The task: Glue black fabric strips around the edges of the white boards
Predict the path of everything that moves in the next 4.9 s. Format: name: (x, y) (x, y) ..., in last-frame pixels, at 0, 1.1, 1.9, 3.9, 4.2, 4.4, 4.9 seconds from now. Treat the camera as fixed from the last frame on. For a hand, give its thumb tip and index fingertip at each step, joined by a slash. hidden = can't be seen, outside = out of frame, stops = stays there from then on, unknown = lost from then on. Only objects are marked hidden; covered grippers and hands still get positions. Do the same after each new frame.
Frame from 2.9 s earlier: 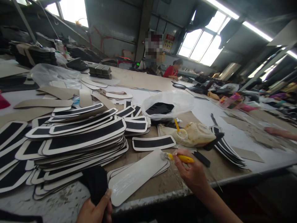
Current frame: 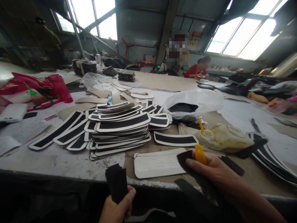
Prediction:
yellow-handled glue brush: (200, 159) (143, 157) (170, 160) (192, 154) (201, 153) (203, 155) (218, 156)
bundle of black fabric strips: (117, 183) (126, 157) (126, 157) (130, 157) (130, 157) (129, 157) (117, 161)
white rounded board: (161, 165) (161, 165) (161, 165) (161, 165) (161, 165) (164, 163) (166, 161)
black fabric strip: (197, 177) (160, 174) (158, 168) (164, 163) (163, 164) (165, 162) (167, 160)
left hand: (136, 188)/(134, 192) (139, 163)/(136, 173) (139, 164)/(136, 177) (144, 163)/(139, 177) (143, 163)/(139, 177) (143, 163)/(139, 176) (133, 159)/(126, 180)
right hand: (181, 159)/(187, 167) (143, 165)/(146, 167) (171, 170)/(175, 169) (189, 155)/(192, 157) (197, 150)/(197, 157) (192, 154)/(195, 157) (202, 151)/(203, 157)

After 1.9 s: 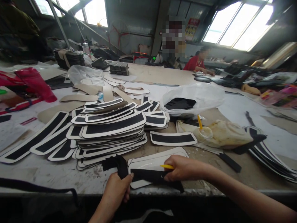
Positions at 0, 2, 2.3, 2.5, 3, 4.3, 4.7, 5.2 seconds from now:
yellow-handled glue brush: (168, 167) (191, 155) (201, 155) (203, 157) (224, 163) (179, 142) (157, 162) (180, 156)
bundle of black fabric strips: (119, 166) (124, 165) (123, 166) (122, 166) (107, 176) (89, 164) (122, 164) (122, 166)
white rounded board: (159, 168) (159, 168) (159, 168) (162, 168) (164, 171) (101, 123) stops
black fabric strip: (155, 177) (160, 169) (160, 170) (162, 168) (164, 170) (101, 123) stops
left hand: (134, 172)/(130, 189) (139, 171)/(134, 188) (139, 171)/(134, 188) (139, 171)/(134, 187) (127, 171)/(118, 197) (103, 161)/(100, 174) (134, 172)/(129, 194) (134, 174)/(129, 194)
right hand: (170, 179)/(174, 177) (188, 156)/(191, 159) (196, 152)/(196, 159) (191, 156)/(195, 159) (205, 159)/(206, 164) (182, 122)/(170, 134) (159, 149)/(156, 157) (175, 150)/(176, 155)

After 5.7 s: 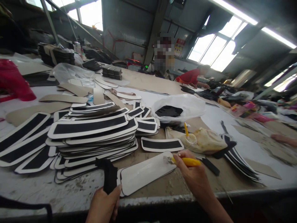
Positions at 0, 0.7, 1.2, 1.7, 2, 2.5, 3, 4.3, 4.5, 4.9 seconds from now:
yellow-handled glue brush: (182, 161) (185, 160) (211, 172) (147, 199) (154, 197) (173, 205) (181, 185) (148, 168) (172, 164) (168, 158)
bundle of black fabric strips: (109, 175) (110, 177) (108, 192) (105, 214) (101, 216) (120, 219) (91, 210) (109, 169) (110, 170) (112, 170)
black fabric strip: hidden hidden hidden (120, 199) (125, 202) (149, 208) (172, 204) (144, 179) (147, 176) (146, 173)
right hand: (174, 155)/(176, 159) (181, 155)/(183, 159) (195, 164)/(189, 169) (123, 205)/(130, 205) (136, 189)/(139, 193) (161, 185)/(162, 191) (167, 190)/(174, 194) (149, 180)/(151, 177) (168, 170)/(170, 173) (165, 162)/(167, 161)

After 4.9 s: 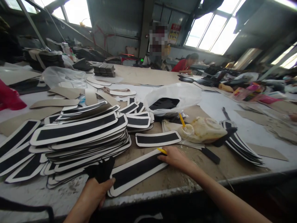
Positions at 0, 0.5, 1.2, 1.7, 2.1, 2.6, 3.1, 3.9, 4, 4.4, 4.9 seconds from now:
yellow-handled glue brush: (163, 152) (162, 150) (177, 147) (179, 153) (182, 165) (185, 177) (193, 189) (193, 191) (192, 189) (190, 182) (185, 181)
bundle of black fabric strips: (102, 171) (102, 170) (103, 170) (92, 175) (73, 193) (67, 206) (67, 212) (84, 210) (83, 210) (77, 207) (70, 204)
white rounded board: (139, 172) (139, 172) (139, 172) (144, 170) (138, 177) (135, 194) (137, 204) (147, 195) (143, 192) (139, 187) (140, 186)
black fabric strip: (139, 170) (138, 170) (140, 170) (144, 169) (137, 178) (135, 193) (137, 203) (147, 194) (143, 191) (139, 186) (140, 185)
left hand: (116, 175)/(103, 202) (117, 175)/(110, 195) (118, 175)/(107, 196) (107, 174)/(103, 193) (98, 188)/(96, 193) (88, 205)/(91, 181) (91, 211)/(88, 185) (97, 214)/outside unknown
right hand: (160, 157)/(163, 156) (159, 157)/(162, 155) (172, 146)/(172, 151) (166, 152)/(174, 157) (166, 159)/(175, 165) (167, 168)/(174, 175) (174, 177)/(178, 183) (183, 168)/(182, 175) (184, 166)/(183, 176) (178, 166)/(180, 175) (168, 175)/(171, 180)

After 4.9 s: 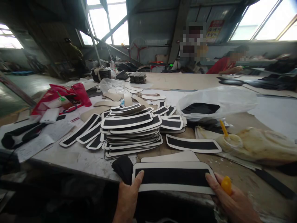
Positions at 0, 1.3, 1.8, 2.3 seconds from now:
bundle of black fabric strips: (123, 170) hidden hidden (128, 166)
white rounded board: (174, 177) (170, 182) (171, 173) (168, 174)
black fabric strip: (174, 177) (170, 181) (171, 173) (169, 173)
right hand: (204, 177)/(207, 185) (207, 172)/(212, 186) (214, 160)/(216, 176) (206, 161)/(208, 174)

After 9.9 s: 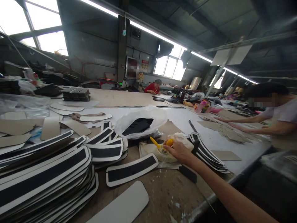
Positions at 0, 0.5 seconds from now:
yellow-handled glue brush: (168, 144) (167, 151)
right hand: (164, 145)/(164, 147) (166, 153)/(165, 154)

